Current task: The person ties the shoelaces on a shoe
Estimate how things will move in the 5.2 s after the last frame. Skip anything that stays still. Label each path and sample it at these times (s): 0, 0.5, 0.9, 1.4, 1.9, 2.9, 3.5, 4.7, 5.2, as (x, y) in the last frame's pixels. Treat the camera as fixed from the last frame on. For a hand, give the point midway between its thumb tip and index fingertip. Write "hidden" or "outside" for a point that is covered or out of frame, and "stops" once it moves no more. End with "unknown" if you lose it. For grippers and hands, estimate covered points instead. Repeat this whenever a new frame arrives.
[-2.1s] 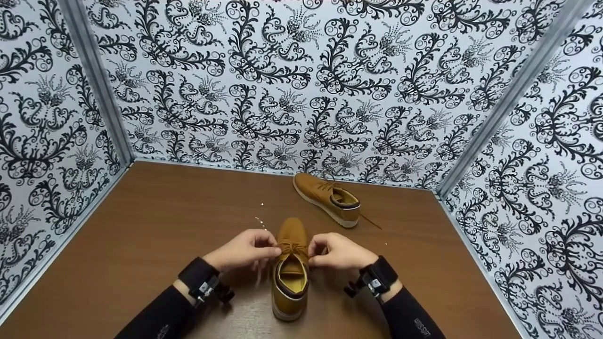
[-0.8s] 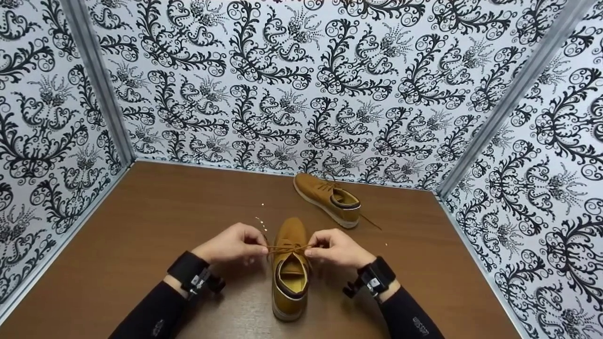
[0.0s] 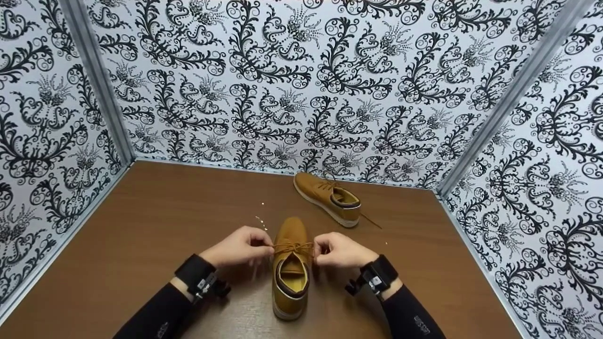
left hand: (275, 256) (285, 252) (279, 251) (272, 252) (273, 247) (269, 251) (261, 253) (256, 250) (256, 245)
right hand: (320, 264) (307, 253) (311, 253) (314, 253) (314, 250) (317, 247) (323, 251) stops

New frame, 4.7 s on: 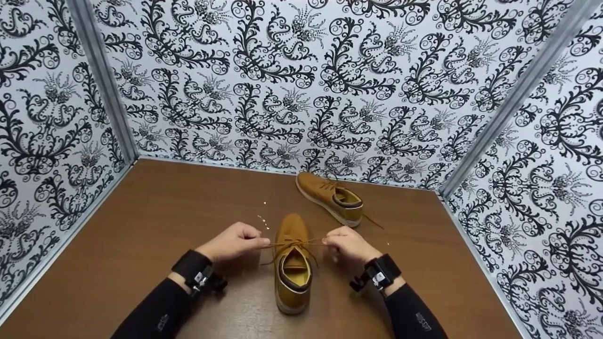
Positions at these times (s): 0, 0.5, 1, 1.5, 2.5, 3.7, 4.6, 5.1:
tan lace-up shoe: (293, 264) (294, 263) (293, 263) (294, 263) (294, 263) (294, 263) (277, 239) (234, 211)
left hand: (258, 249) (258, 243) (257, 249) (257, 248) (258, 251) (286, 271) (269, 248) (227, 222)
right hand: (331, 250) (330, 249) (331, 249) (332, 249) (334, 245) (311, 269) (289, 243) (246, 217)

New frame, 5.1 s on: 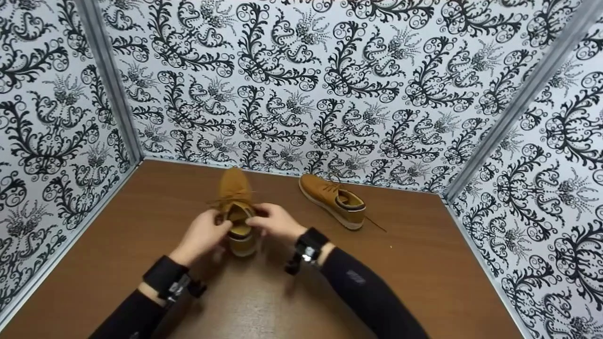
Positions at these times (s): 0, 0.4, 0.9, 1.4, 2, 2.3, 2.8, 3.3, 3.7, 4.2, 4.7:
tan lace-up shoe: (237, 212) (207, 213) (174, 208) (160, 207) (154, 207) stops
left hand: (230, 223) (195, 217) (157, 214) (143, 215) (136, 219) (138, 214) (177, 188) (253, 202) (278, 211) (292, 215) (307, 217)
right hand: (249, 218) (218, 217) (190, 228) (180, 229) (180, 227) (187, 229) (277, 205) (361, 196) (368, 199) (361, 202) (344, 211)

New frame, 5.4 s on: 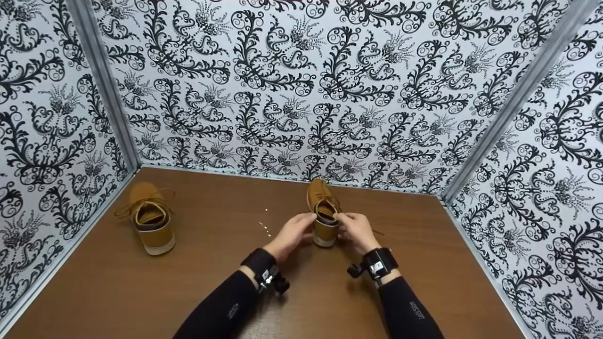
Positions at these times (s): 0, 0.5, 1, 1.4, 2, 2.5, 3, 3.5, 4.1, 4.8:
tan lace-up shoe: (323, 212) (308, 232) (297, 252) (296, 262) stops
left hand: (317, 217) (302, 228) (290, 248) (288, 260) (291, 251) (297, 252) (289, 255) (276, 231) (252, 208) (259, 209)
right hand: (336, 221) (321, 240) (311, 262) (310, 272) (311, 271) (310, 266) (309, 266) (308, 263) (304, 256) (315, 236)

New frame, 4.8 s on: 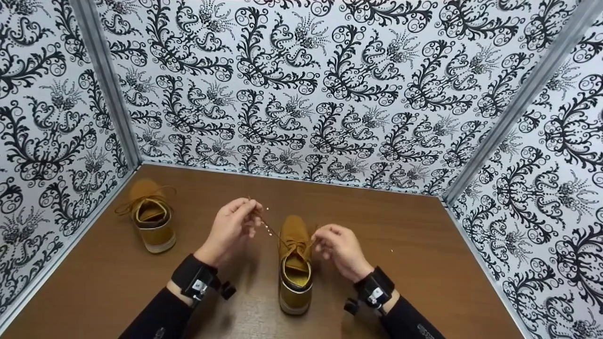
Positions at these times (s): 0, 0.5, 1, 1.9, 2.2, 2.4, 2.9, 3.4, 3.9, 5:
left hand: (260, 208) (260, 204) (260, 205) (270, 219) (269, 219) (269, 219) (268, 218) (265, 210) (273, 190) (287, 180)
right hand: (316, 236) (351, 207) (340, 212) (307, 250) (307, 256) (308, 257) (312, 253) (327, 220) (337, 195) (335, 179)

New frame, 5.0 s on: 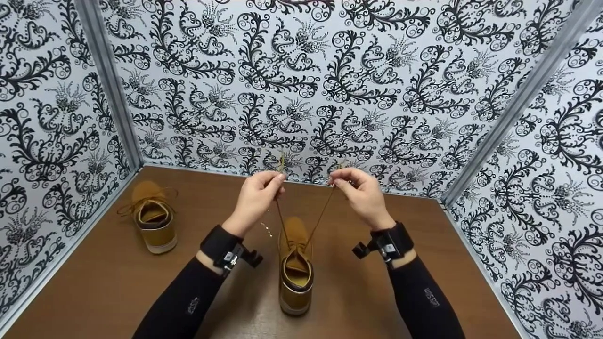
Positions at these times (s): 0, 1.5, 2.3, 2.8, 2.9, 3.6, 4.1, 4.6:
left hand: (288, 181) (303, 184) (318, 182) (323, 185) (322, 185) (315, 181) (313, 183) (310, 184)
right hand: (335, 181) (330, 169) (319, 165) (316, 164) (316, 162) (325, 186) (334, 177) (331, 188)

